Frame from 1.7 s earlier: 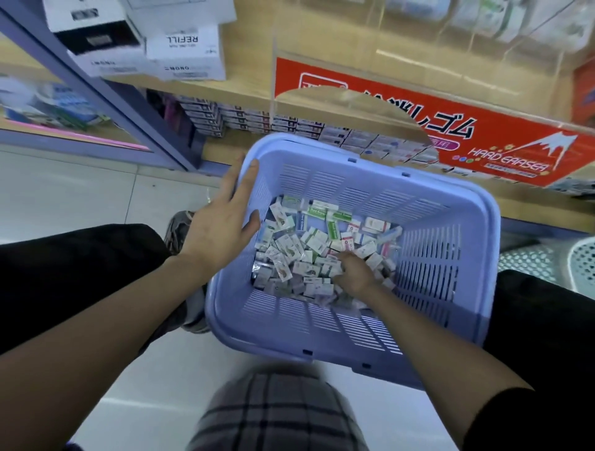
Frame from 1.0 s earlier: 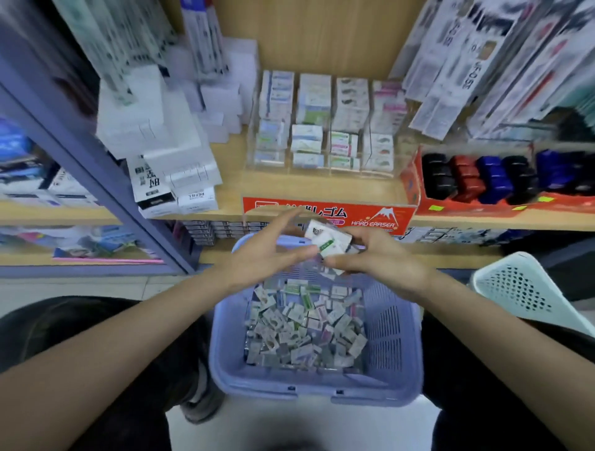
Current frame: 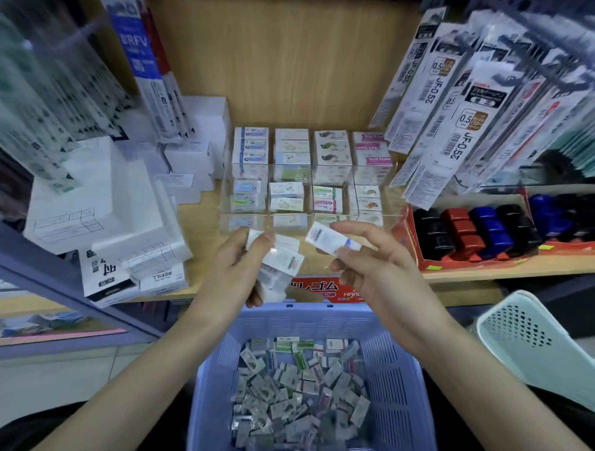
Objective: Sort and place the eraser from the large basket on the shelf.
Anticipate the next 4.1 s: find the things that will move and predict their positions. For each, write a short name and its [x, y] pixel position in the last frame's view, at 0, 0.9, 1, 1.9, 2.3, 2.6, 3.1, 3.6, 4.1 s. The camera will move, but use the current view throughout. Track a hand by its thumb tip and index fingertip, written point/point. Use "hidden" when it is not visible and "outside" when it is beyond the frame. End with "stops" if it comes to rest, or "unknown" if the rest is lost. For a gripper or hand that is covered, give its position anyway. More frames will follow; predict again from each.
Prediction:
small eraser with blue label: [332, 240] [303, 250] [301, 250] [368, 185] [325, 191] [325, 187] stops
white eraser with brown picture: [274, 241] hidden hidden [262, 218] [286, 207] [283, 214] [301, 218] [348, 206] [372, 185]
small eraser with green label: [284, 260] [290, 275] [287, 274] [256, 234] [282, 222] [278, 226] [295, 246] [295, 235] [294, 225]
small eraser with purple label: [271, 278] [281, 296] [278, 295] [246, 258] [272, 246] [270, 250] [280, 266] [282, 255] [283, 247]
white eraser with dark picture: [271, 294] [279, 313] [276, 312] [247, 276] [273, 262] [269, 266] [278, 284] [283, 270] [284, 263]
left hand: [269, 233]/[276, 249] [287, 248]/[284, 268] [285, 249]/[280, 269] [250, 213]/[251, 233] [278, 206]/[273, 223] [268, 202]/[282, 217] [288, 226]/[299, 229] [290, 216]/[295, 238] [283, 205]/[296, 227]
right hand: [339, 250]/[327, 232] [311, 260]/[309, 236] [308, 260]/[306, 238] [375, 194]/[371, 182] [344, 210]/[342, 204] [312, 189]/[310, 190] [310, 220]/[312, 219] [345, 203]/[363, 189] [370, 191]/[382, 170]

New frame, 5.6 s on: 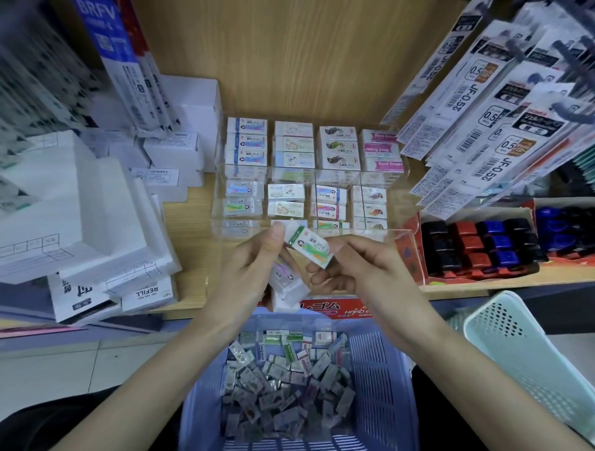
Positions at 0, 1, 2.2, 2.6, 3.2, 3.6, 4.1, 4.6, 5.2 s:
small eraser with green label: [311, 245] [320, 250] [331, 207] stops
small eraser with purple label: [286, 279] [290, 294] [282, 260] [309, 221] [239, 213] [237, 222] stops
white eraser with dark picture: [285, 300] [285, 312] [286, 279] [265, 249] [209, 246] [214, 249] [301, 245] [377, 212] [373, 207]
left hand: [282, 224]/[302, 265] [305, 252]/[310, 266] [267, 220]/[289, 239] [286, 255]/[277, 235] [213, 247]/[210, 236] [231, 267]/[219, 239] [306, 257]/[294, 230] [326, 270]/[300, 218] [313, 273]/[302, 237]
right hand: [330, 243]/[309, 248] [320, 263]/[332, 236] [284, 264]/[286, 249] [314, 235]/[321, 210] [240, 217]/[240, 191] [241, 218]/[247, 213] [317, 257]/[305, 233] [391, 220]/[390, 212] [382, 214]/[382, 203]

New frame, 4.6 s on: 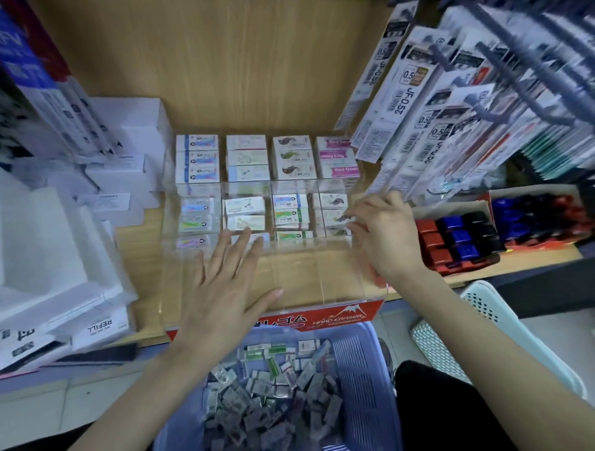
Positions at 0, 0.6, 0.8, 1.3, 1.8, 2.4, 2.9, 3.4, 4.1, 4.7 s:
white eraser with small picture: hidden hidden hidden hidden hidden hidden [274, 387] [268, 392] [304, 290] [357, 208]
small eraser with green label: hidden hidden hidden hidden hidden hidden [273, 373] [264, 370] [233, 293] [258, 237]
pair of white erasers: hidden hidden hidden hidden hidden hidden hidden hidden [188, 309] [217, 266]
left hand: [282, 285]/[257, 232] [270, 289]/[262, 252] [252, 338]/[260, 324] [253, 429]/[248, 383] [266, 422]/[259, 373] [266, 409]/[261, 379] [277, 396]/[269, 365] [261, 372]/[263, 354] [221, 286]/[225, 270] [251, 247]/[250, 226]
right hand: [352, 225]/[350, 217] [343, 220]/[342, 208] [348, 260]/[343, 255] [317, 408]/[315, 401] [293, 420]/[288, 404] [294, 413]/[291, 416] [282, 381]/[284, 369] [275, 371]/[280, 357] [320, 283]/[314, 273] [364, 211]/[365, 193]

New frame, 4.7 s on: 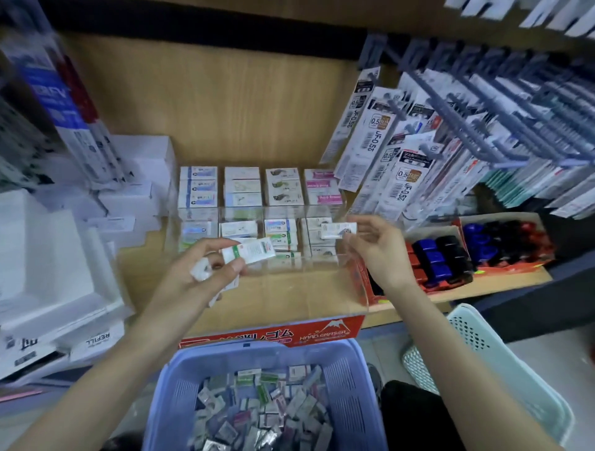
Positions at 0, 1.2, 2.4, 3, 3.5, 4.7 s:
white eraser with small picture: [338, 230] [324, 253] stops
small eraser with green label: [248, 251] [267, 265] [265, 278] [282, 251] [286, 256] [286, 256]
pair of white erasers: [212, 277] [225, 282] [208, 291] [205, 285] [208, 296] [273, 268]
left hand: [242, 261]/[242, 243] [257, 273]/[261, 254] [250, 287]/[251, 279] [234, 282]/[230, 268] [210, 248]/[232, 275] [286, 285]/[285, 251]
right hand: [345, 233]/[345, 217] [295, 272]/[290, 240] [267, 293]/[258, 260] [280, 246]/[275, 236] [220, 304]/[218, 277] [281, 264]/[299, 267]

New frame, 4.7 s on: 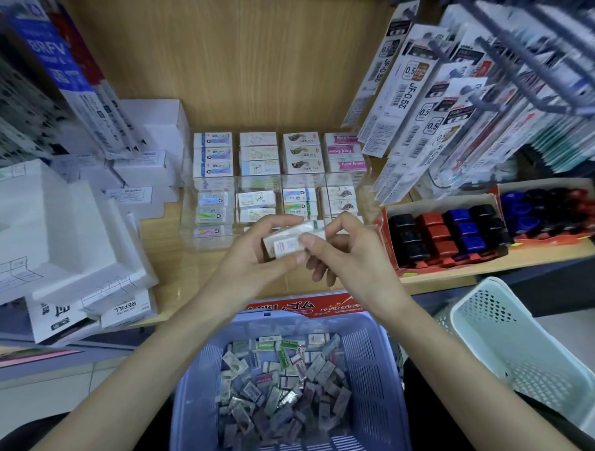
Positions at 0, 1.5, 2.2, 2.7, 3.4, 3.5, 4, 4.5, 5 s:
pair of white erasers: [294, 240] [343, 192] [341, 197] stops
left hand: [308, 257]/[306, 221] [325, 253]/[332, 244] [324, 255]/[330, 247] [283, 372]/[283, 365] [309, 381]/[307, 354] [316, 375]/[312, 348] [295, 390]/[292, 369] [292, 392]/[282, 373] [282, 381]/[277, 373]
right hand: [301, 236]/[321, 239] [360, 210]/[359, 189] [348, 206]/[352, 193] [359, 293]/[348, 278] [326, 404]/[338, 363] [324, 403]/[338, 361] [315, 393]/[316, 378] [303, 397]/[315, 371] [308, 386]/[308, 387]

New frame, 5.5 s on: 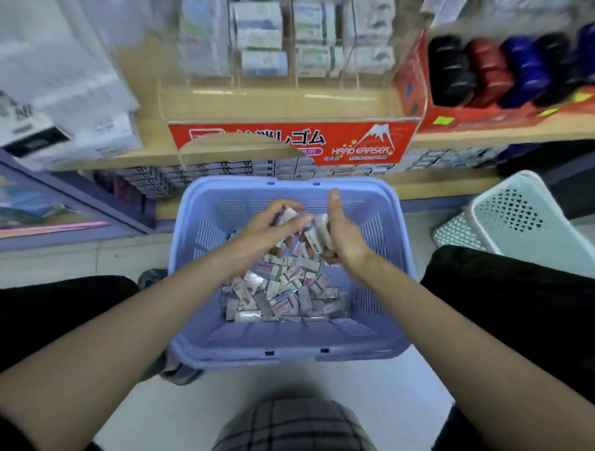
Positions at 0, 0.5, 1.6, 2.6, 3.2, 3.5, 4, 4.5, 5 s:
pale green eraser: [323, 232] [280, 159] [279, 28] [254, 20] stops
white eraser with blue band: [288, 219] [235, 125] [194, 36] [191, 34] [238, 26] [253, 49] [268, 51] [220, 41] outside
white wrapped eraser: hidden [213, 143] [171, 44] [174, 62] [200, 52] [201, 63] [217, 58] outside [193, 37]
left hand: [309, 215]/[309, 211] [254, 126]/[253, 108] [199, 1]/[208, 9] [216, 5]/[213, 17] outside [226, 20]/[234, 20] [241, 15]/[253, 25] outside [214, 30]/[212, 19]
right hand: [329, 188]/[311, 232] [263, 171]/[259, 143] [280, 25]/outside [215, 91]/[215, 54] [252, 68]/[247, 18] [262, 78]/[265, 39] [268, 76]/[274, 52] [242, 21]/[244, 13] outside

